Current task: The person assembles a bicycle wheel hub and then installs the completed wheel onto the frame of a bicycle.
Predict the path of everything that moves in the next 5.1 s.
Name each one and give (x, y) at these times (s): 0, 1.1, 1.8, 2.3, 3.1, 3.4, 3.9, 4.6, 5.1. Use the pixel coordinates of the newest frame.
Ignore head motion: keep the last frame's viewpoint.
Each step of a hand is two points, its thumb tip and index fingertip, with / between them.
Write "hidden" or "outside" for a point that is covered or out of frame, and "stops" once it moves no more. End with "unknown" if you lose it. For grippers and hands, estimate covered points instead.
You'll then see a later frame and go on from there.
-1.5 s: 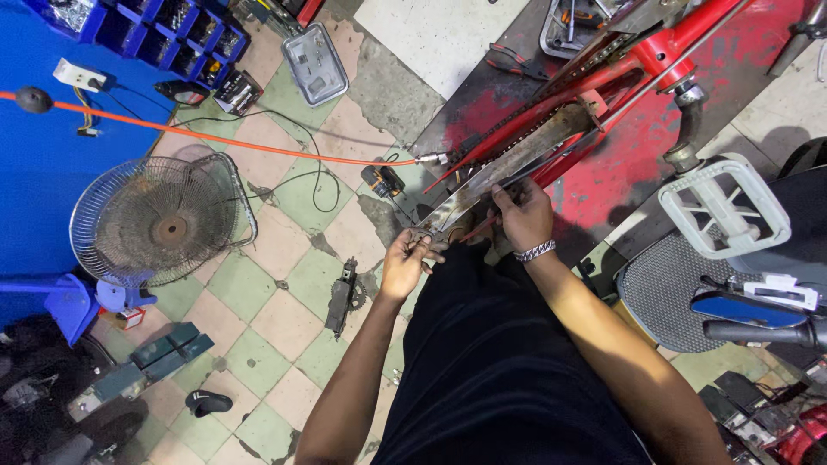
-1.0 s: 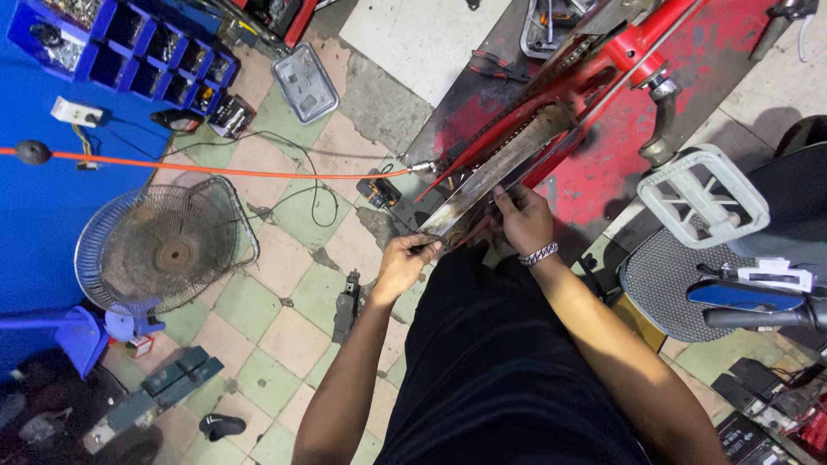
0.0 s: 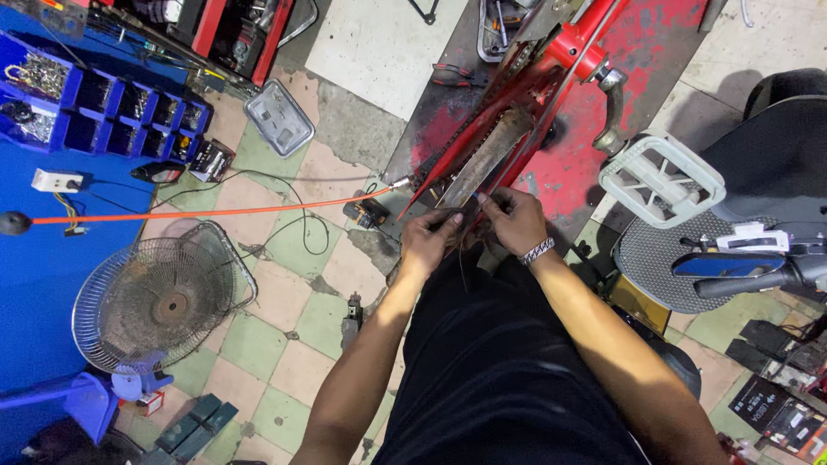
left hand: (459, 217)/(456, 211) (460, 222)/(456, 208) (450, 228)/(449, 208) (444, 228)/(440, 208) (438, 228)/(435, 215) (443, 229)/(429, 211) (437, 216)/(430, 213) (439, 201)/(434, 198) (439, 204)/(432, 198)
right hand: (482, 197)/(493, 208) (495, 217)/(497, 202) (482, 230)/(492, 212) (475, 238)/(484, 221) (462, 233)/(462, 216) (460, 229)/(460, 213) (468, 220)/(471, 206) (457, 203)/(461, 195) (457, 206)/(458, 196)

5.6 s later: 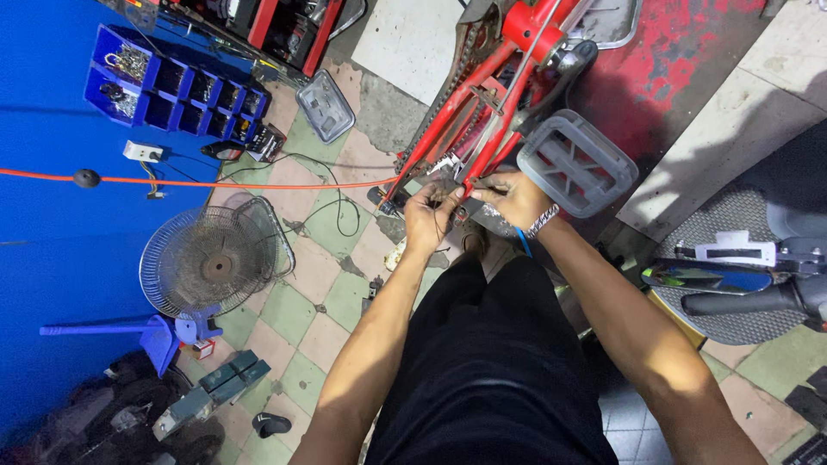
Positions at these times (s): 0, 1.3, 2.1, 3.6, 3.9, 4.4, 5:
left hand: (463, 191)/(456, 193) (466, 198)/(464, 190) (469, 194)/(468, 192) (472, 185)/(467, 177) (471, 186)/(467, 175) (470, 184)/(465, 176) (475, 185)/(470, 185)
right hand: (474, 196)/(475, 186) (485, 180)/(484, 171) (483, 170)/(503, 189) (491, 179)/(485, 167) (490, 180)/(482, 167) (492, 179)/(485, 169) (498, 178)/(493, 171)

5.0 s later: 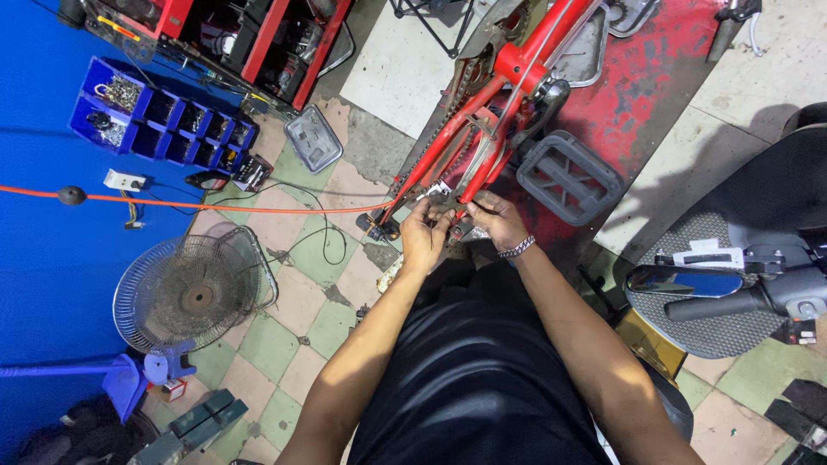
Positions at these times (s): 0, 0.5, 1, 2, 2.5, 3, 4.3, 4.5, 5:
orange air hose with blow gun: (252, 211) (252, 211) (252, 211) (252, 211) (252, 211) (92, 230) (97, 43) (107, 23) hidden
small dark metal bike part: hidden hidden hidden (346, 260) (290, 283) (201, 263) hidden hidden (182, 18)
small dark metal bike part: hidden hidden hidden hidden (360, 267) (246, 229) outside outside (258, 26)
left hand: (450, 213)/(445, 211) (448, 210)/(443, 209) (453, 211)/(447, 207) (352, 256)/(350, 258) (297, 282)/(299, 274) (204, 260)/(213, 254) (155, 49)/(174, 56) (147, 29)/(163, 37) (188, 9)/(200, 18)
right hand: (471, 207)/(467, 199) (470, 203)/(467, 191) (475, 203)/(471, 194) (448, 231)/(452, 230) (352, 264)/(354, 259) (234, 224)/(235, 218) outside outside (247, 17)/(255, 22)

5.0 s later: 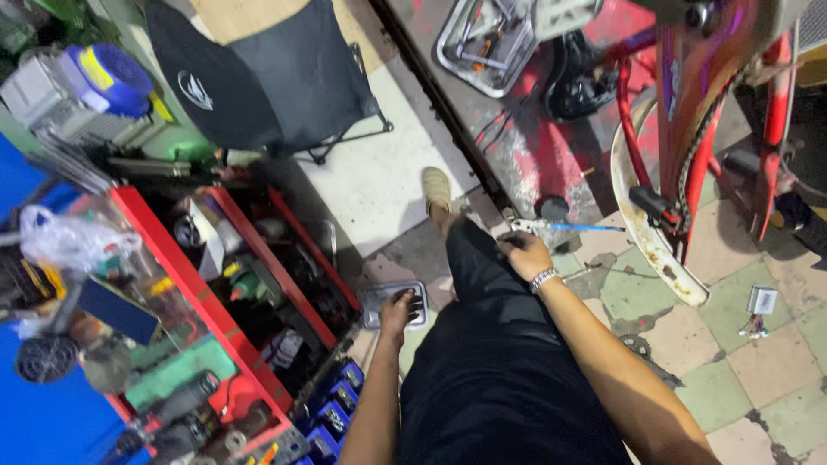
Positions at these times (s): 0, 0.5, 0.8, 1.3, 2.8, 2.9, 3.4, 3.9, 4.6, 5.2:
orange air hose with blow gun: hidden hidden hidden (458, 320) (458, 320) (458, 320) (458, 320) (460, 374) hidden hidden
small dark metal bike part: (407, 302) (364, 202) (336, 76) (456, 90) (614, 329) (619, 330) (599, 340) (590, 280) (536, 164) (534, 124)
small dark metal bike part: (513, 242) (477, 167) (468, 127) (503, 158) hidden hidden hidden (582, 286) (589, 238) (581, 160)
left hand: (411, 290)/(414, 289) (375, 194)/(377, 196) (341, 70)/(343, 72) (461, 96)/(464, 101) (613, 340)/(606, 333) (617, 341)/(609, 333) (598, 351)/(592, 343) (590, 289)/(587, 280) (547, 174)/(545, 171) (549, 136)/(537, 120)
right hand: (501, 244)/(500, 243) (470, 173)/(478, 171) (456, 128)/(462, 128) (500, 149)/(503, 155) outside outside (582, 434)/(584, 430) (577, 284)/(580, 282) (580, 233)/(585, 225) (570, 163)/(567, 153)

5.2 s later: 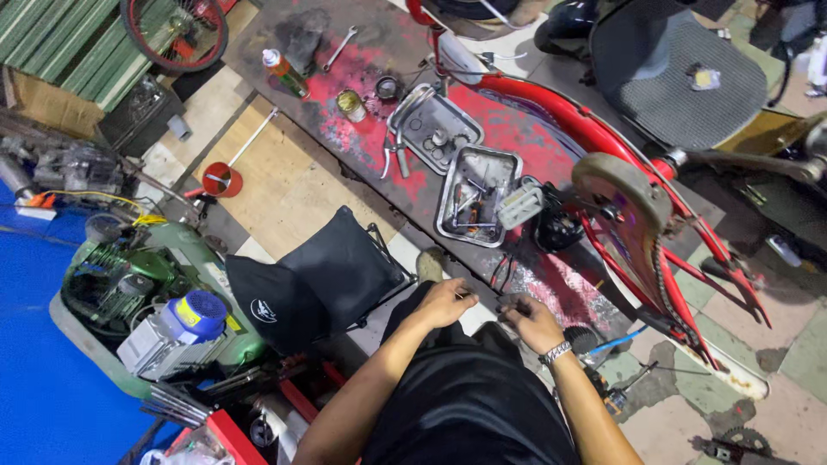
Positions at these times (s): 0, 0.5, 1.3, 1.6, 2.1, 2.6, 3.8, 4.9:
bicycle wheel with red rim: (174, 26) (174, 26) (174, 26) (174, 26) (174, 26) (174, 26) (246, 35) outside
small dark metal bike part: (463, 292) (434, 229) (349, 157) (303, 141) (216, 116) (204, 54) hidden hidden
small dark metal bike part: (517, 306) (467, 224) (379, 148) (332, 121) (253, 83) (219, 38) (200, 29) (195, 23)
left hand: (476, 301)/(466, 285) (438, 231)/(439, 224) (354, 154)/(356, 157) (309, 137)/(312, 139) (220, 109)/(227, 112) (206, 48)/(212, 54) (234, 61)/(228, 65) outside
right hand: (508, 313)/(504, 302) (456, 227)/(453, 221) (372, 153)/(372, 152) (324, 128)/(328, 128) (246, 87)/(251, 91) (213, 39)/(217, 44) (194, 28)/(207, 33) (189, 19)/(198, 23)

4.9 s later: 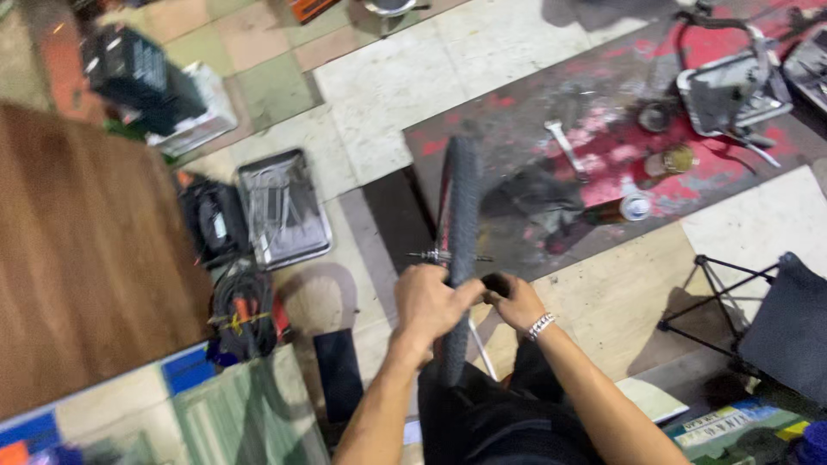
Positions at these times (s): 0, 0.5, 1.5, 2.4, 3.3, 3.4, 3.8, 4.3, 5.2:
bicycle wheel with red rim: (459, 252) (549, 183) (535, 98) (536, 103) (559, 137) (557, 139) (554, 152) (542, 167) (554, 170)
round metal brake drum: (654, 118) (654, 118) (654, 118) (609, 119) (552, 181) (550, 181) (554, 183) (546, 184) hidden
small dark metal bike part: (496, 284) (596, 223) (612, 121) hidden hidden hidden hidden hidden hidden
left hand: (476, 284)/(445, 292) (555, 224)/(507, 197) (545, 134)/(523, 123) (547, 135)/(526, 129) (550, 160)/(523, 149) (549, 162)/(524, 153) (550, 167)/(521, 164) (538, 179)/(498, 166) (489, 191)/(486, 196)
right hand: (483, 293)/(482, 283) (582, 225)/(582, 217) (590, 137)/(603, 142) (602, 140)/(602, 120) (547, 185)/(528, 191) (548, 186)/(530, 193) (543, 192)/(538, 189) (523, 193)/(519, 190) (547, 222)/(552, 190)

